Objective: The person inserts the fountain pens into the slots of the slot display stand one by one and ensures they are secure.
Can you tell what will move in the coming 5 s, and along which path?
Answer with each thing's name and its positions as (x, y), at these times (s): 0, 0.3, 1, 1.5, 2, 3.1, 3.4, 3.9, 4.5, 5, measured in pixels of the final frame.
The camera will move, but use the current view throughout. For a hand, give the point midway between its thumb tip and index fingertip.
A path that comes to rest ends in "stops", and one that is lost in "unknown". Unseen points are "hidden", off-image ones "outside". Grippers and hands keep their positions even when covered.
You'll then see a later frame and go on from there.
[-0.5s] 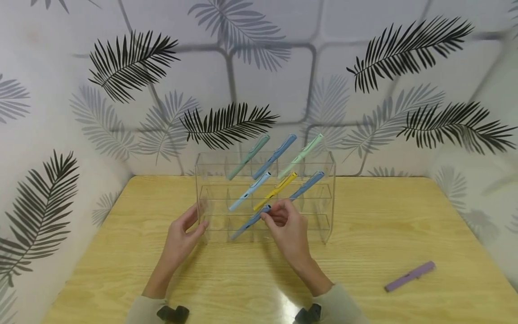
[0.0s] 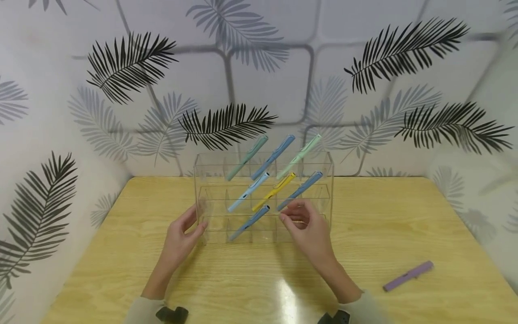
purple fountain pen: (409, 276) (409, 276) (409, 276) (409, 276) (408, 276) (404, 269) (398, 262) (381, 247) (360, 233) (333, 222)
right hand: (283, 209) (300, 211) (353, 230) (390, 246) (409, 262) (387, 245) (381, 239) (369, 224) (344, 212) (328, 205)

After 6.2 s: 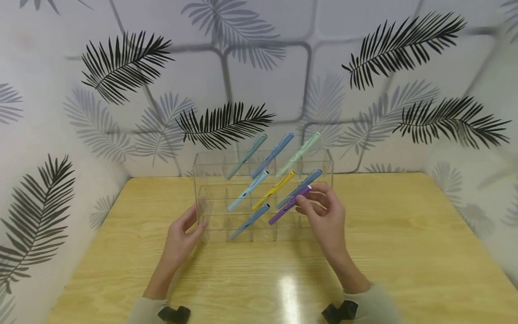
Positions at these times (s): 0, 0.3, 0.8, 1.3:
purple fountain pen: (290, 205) (283, 211) (274, 218) (273, 219)
right hand: (301, 192) (293, 198) (283, 205) (281, 207)

